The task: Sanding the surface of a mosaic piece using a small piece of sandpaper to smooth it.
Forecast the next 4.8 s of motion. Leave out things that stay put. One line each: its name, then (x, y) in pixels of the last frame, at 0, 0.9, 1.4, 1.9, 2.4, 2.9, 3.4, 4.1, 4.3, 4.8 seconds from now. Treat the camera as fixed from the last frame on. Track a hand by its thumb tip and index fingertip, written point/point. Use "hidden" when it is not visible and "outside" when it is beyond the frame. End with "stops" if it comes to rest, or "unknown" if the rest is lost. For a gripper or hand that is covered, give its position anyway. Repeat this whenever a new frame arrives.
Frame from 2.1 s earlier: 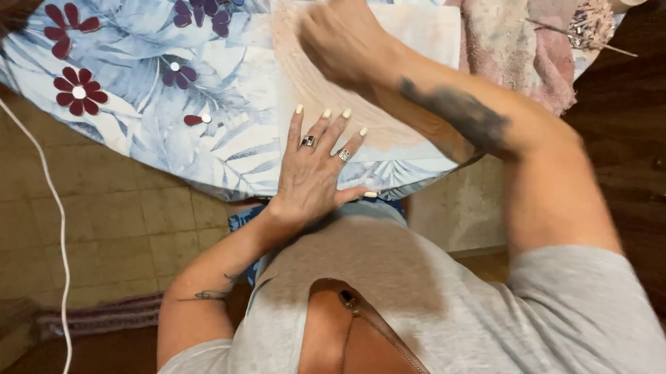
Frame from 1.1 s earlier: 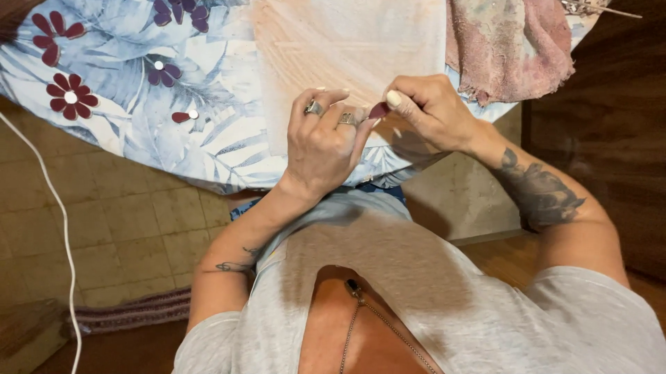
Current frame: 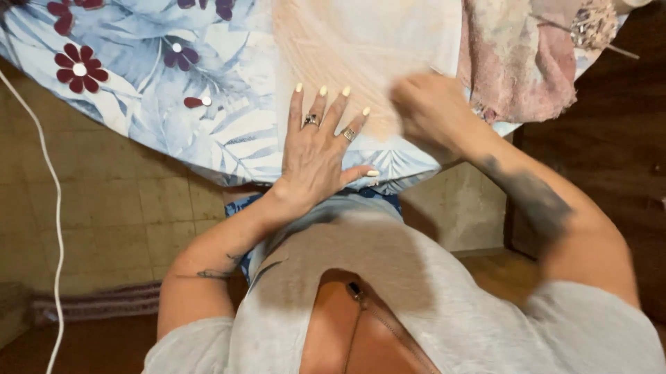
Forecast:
dark red petal-shaped mosaic piece: hidden hidden hidden (382, 116) (369, 120) (362, 126) (364, 131) hidden hidden hidden
left hand: (374, 171)/(366, 112) (376, 172)/(365, 113) (374, 170)/(363, 114) (374, 146)/(370, 95) (373, 136)/(376, 100) (367, 141)/(372, 98) (367, 141)/(369, 111) (357, 167)/(350, 119) (360, 170)/(352, 119) (359, 175)/(351, 118)
right hand: (401, 103)/(402, 102) (405, 117)/(413, 119) (362, 90)/(368, 86) (385, 106)/(383, 123) (368, 113)/(363, 130) (366, 117)/(358, 135) (369, 126)/(367, 133) unknown

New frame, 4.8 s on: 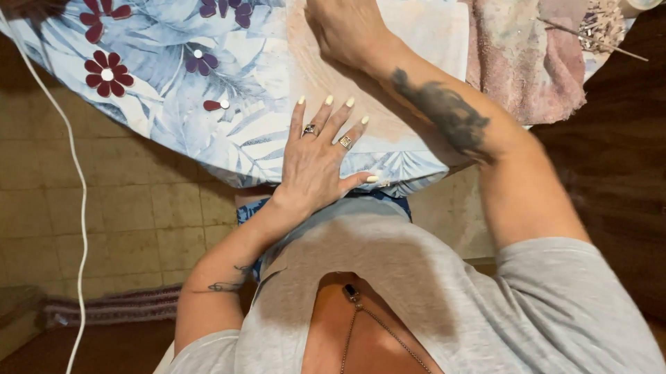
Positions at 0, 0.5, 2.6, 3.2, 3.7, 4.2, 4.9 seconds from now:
dark red petal-shaped mosaic piece: hidden (402, 97) hidden (381, 121) hidden hidden hidden
left hand: (372, 176)/(364, 121) (379, 144)/(370, 110) (369, 177)/(363, 120) (380, 129)/(377, 114) (370, 158)/(367, 122) (368, 169)/(363, 124) (366, 172)/(363, 126)
right hand: (320, 21)/(329, 24) (410, 100)/(415, 100) unknown

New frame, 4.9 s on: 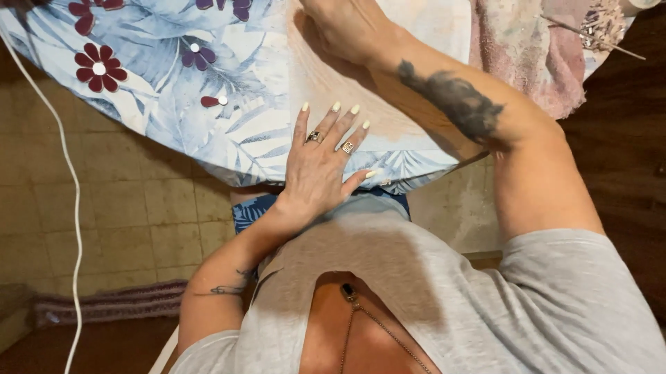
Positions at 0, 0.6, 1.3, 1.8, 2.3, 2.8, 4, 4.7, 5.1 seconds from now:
left hand: (369, 172)/(366, 126) (374, 139)/(361, 118) (384, 144)/(366, 103) (369, 157)/(358, 108) stops

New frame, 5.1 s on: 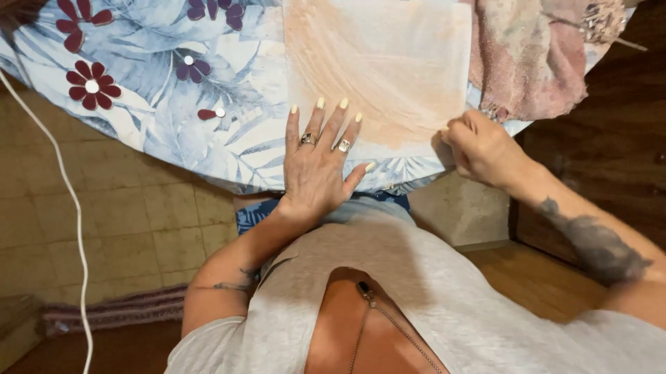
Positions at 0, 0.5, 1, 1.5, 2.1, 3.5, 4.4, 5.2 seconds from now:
dark red petal-shaped mosaic piece: hidden hidden hidden hidden hidden (387, 120) (383, 135) (384, 131)
left hand: (368, 164)/(358, 119) (365, 164)/(357, 117) (367, 162)/(358, 118) (369, 162)/(360, 119) (366, 165)/(359, 117) (391, 133)/(389, 109) (394, 149)/(392, 128) (388, 145)/(386, 118)
right hand: (442, 145)/(447, 139) (341, 57)/(352, 66) (322, 36)/(338, 46) (433, 127)/(437, 119) (412, 117)/(429, 119) (388, 113)/(394, 103) (378, 112)/(398, 109) (386, 133)/(394, 121)

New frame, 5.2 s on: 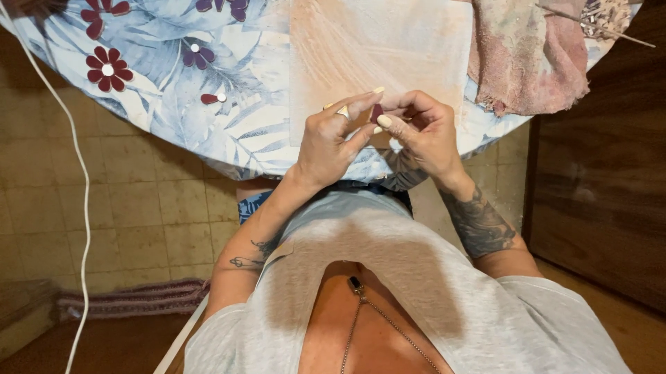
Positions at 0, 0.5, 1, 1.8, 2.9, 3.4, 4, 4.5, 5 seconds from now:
dark red petal-shaped mosaic piece: (377, 113) hidden hidden (362, 95) (364, 100) hidden hidden hidden hidden
left hand: (379, 126)/(377, 100) (367, 147)/(360, 112) (371, 154)/(358, 112) (366, 115)/(364, 72) (356, 103)/(359, 96) (371, 145)/(365, 111) (373, 151)/(366, 109) stops
right hand: (379, 116)/(387, 105) (395, 110)/(404, 119) (348, 47)/(366, 55) (366, 97)/(378, 83) (373, 96)/(379, 91) (337, 50)/(356, 50) (402, 62)/(423, 59) (422, 71)/(432, 67) (321, 49)/(331, 44)

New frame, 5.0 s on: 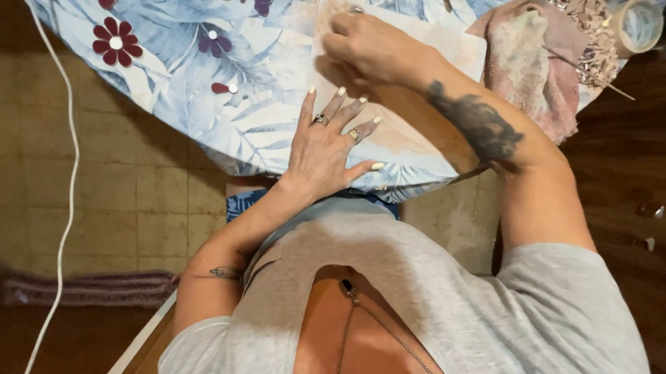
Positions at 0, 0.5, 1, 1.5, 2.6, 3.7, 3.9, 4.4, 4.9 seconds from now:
dark red petal-shaped mosaic piece: hidden (401, 95) (384, 97) (381, 96) (384, 120) (381, 122) (376, 113) (377, 111) (370, 113)
left hand: (375, 165)/(375, 123) (378, 138)/(379, 97) (371, 107)/(380, 86) (369, 105)/(378, 85) (347, 105)/(389, 109) (338, 104)/(385, 109) (333, 103)/(379, 99) (332, 106)/(376, 90) (320, 109)/(372, 94)
right hand: (339, 57)/(350, 54) (407, 91)/(413, 87) (388, 95)/(395, 90) (405, 87)/(389, 85) (401, 95)/(395, 94) (403, 100)/(405, 91) (400, 113)/(409, 107) (372, 119)/(390, 118) (366, 120)/(385, 118)

